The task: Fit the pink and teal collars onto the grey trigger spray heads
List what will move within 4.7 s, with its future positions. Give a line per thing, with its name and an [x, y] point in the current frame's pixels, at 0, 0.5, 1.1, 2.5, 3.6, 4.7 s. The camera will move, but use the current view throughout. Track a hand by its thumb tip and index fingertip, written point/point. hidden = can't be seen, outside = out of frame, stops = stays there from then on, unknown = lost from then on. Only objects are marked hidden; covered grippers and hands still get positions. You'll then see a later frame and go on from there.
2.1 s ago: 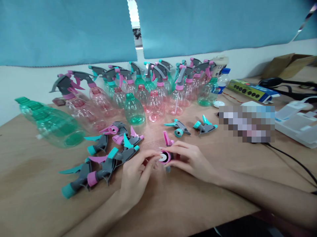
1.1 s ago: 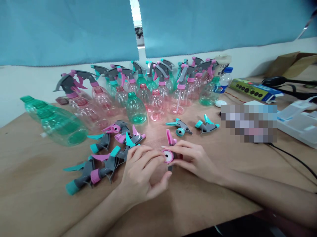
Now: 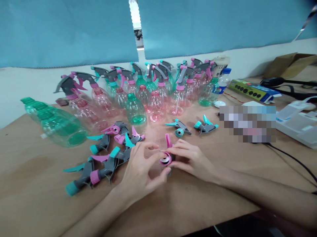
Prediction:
grey spray head with pink collar: [168, 155] [169, 151] [171, 152] [171, 152] [109, 165] [109, 165]
grey spray head with teal collar: [206, 126] [206, 126] [206, 126] [206, 126] [206, 126] [195, 121]
small white gasket disc: [165, 159] [167, 153] hidden [168, 154] hidden hidden
left hand: [164, 165]/[167, 158] [165, 169]/[174, 161] [167, 169]/[170, 158] [170, 167]/[167, 155] unknown
right hand: [170, 164]/[163, 154] [172, 158]/[164, 148] [171, 159]/[164, 148] [169, 159]/[165, 151] [137, 178]/[130, 170] [192, 125]/[191, 119]

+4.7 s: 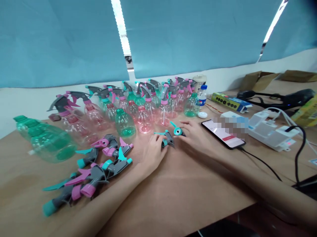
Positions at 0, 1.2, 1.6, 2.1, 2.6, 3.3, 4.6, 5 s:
grey spray head with teal collar: [179, 132] [154, 163] [157, 165] [158, 165] [157, 167] [159, 167] [159, 165] [157, 169]
small white gasket disc: [178, 132] [154, 167] [156, 169] [158, 169] [155, 170] [148, 167] [146, 163] [153, 170]
left hand: [166, 145]/[168, 140] [145, 170]/[150, 161] [152, 176]/[156, 167] [154, 171]/[158, 168] [152, 170]/[155, 169] [144, 164]/[145, 169] [145, 162]/[146, 160] [151, 168]/[146, 169]
right hand: [176, 136]/[176, 130] [155, 172]/[148, 165] [157, 174]/[150, 165] [157, 174]/[152, 169] [157, 174]/[152, 170] [162, 174]/[156, 169] [160, 174]/[155, 167] [157, 178]/[152, 167]

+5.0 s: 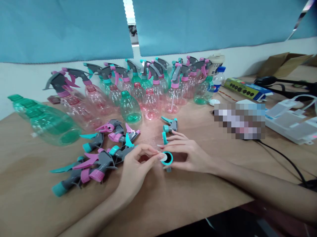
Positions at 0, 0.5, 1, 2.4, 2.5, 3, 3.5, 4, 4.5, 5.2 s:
grey spray head with teal collar: [167, 156] [167, 157] [168, 158] [168, 160] [168, 161] [168, 160] [168, 160] [169, 158] [168, 157] [102, 141]
small white gasket disc: [163, 157] [167, 160] [169, 161] [169, 163] [169, 162] [169, 162] [169, 162] [170, 160] [164, 164] [91, 146]
left hand: [161, 155]/[156, 156] [166, 166]/[168, 166] [170, 173]/[174, 169] [168, 180]/[171, 171] [169, 179]/[172, 170] [171, 179]/[173, 170] [167, 174]/[166, 162] [168, 173]/[168, 162] [167, 169]/[162, 161] [152, 197]/[154, 191]
right hand: [167, 165]/[161, 154] [167, 167]/[161, 155] [168, 167]/[162, 156] [169, 170]/[162, 159] [169, 170]/[163, 158] [169, 168]/[164, 159] [169, 169]/[164, 159] [168, 168]/[164, 157] [165, 167]/[158, 157] [89, 157]/[87, 140]

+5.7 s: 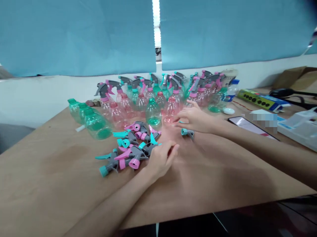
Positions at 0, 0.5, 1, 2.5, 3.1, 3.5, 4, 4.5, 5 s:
grey spray head with teal collar: [187, 133] [185, 129] [187, 142] [186, 146] stops
small white gasket disc: hidden hidden [191, 141] [190, 145] [189, 147] [189, 146] [189, 148] hidden hidden
left hand: [176, 147]/[176, 152] [182, 149]/[181, 150] [190, 148]/[192, 141] [189, 148]/[191, 147] [188, 148]/[190, 147] [188, 148]/[192, 146] [186, 148]/[189, 150] [184, 150]/[187, 150] [184, 150]/[186, 152]
right hand: [174, 125]/[174, 126] [184, 136]/[183, 129] [192, 147]/[188, 139] [189, 151]/[187, 143] [189, 152]/[186, 144] [189, 151]/[186, 143] [189, 153]/[187, 146] stops

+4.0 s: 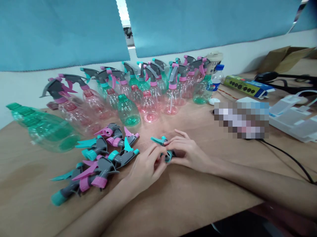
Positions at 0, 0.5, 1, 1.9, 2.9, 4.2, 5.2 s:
grey spray head with teal collar: [167, 153] [168, 151] [168, 152] [173, 136] [174, 137] [169, 154] [169, 151]
small white gasket disc: [166, 156] hidden hidden [156, 144] [157, 146] [167, 155] [170, 152]
left hand: [163, 157]/[167, 159] [162, 159]/[166, 158] [161, 159]/[164, 160] [156, 148]/[156, 146] [158, 147]/[155, 151] [165, 154]/[170, 147] [169, 166]/[173, 160]
right hand: [167, 162]/[165, 153] [166, 160]/[164, 152] [166, 162]/[163, 153] [172, 143]/[171, 135] [173, 145]/[171, 136] [167, 164]/[162, 150] [170, 160]/[165, 148]

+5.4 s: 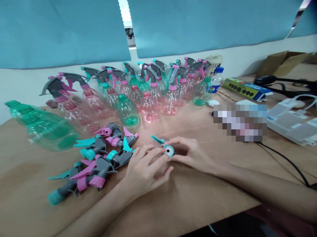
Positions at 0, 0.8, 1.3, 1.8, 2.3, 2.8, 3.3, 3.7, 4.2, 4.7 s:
grey spray head with teal collar: [168, 149] [170, 150] [169, 151] [168, 151] [168, 153] [169, 151] [168, 153] [168, 154] [168, 160] [171, 156]
small white gasket disc: [169, 151] [170, 152] [169, 152] [169, 153] [169, 154] [169, 152] [169, 154] [169, 156] [169, 161] [171, 157]
left hand: [169, 165]/[171, 158] [172, 167]/[173, 159] [174, 167]/[172, 159] [173, 162]/[170, 154] [172, 166]/[170, 157] [170, 164]/[171, 155] [173, 168]/[172, 161] [167, 164]/[168, 155] [174, 173]/[172, 166] [168, 168]/[168, 156]
right hand: [169, 158]/[165, 146] [169, 160]/[166, 149] [170, 160]/[166, 150] [169, 160]/[166, 150] [169, 162]/[166, 152] [169, 160]/[166, 151] [170, 162]/[166, 152] [170, 163]/[165, 152] [170, 169]/[166, 157] [173, 166]/[167, 153]

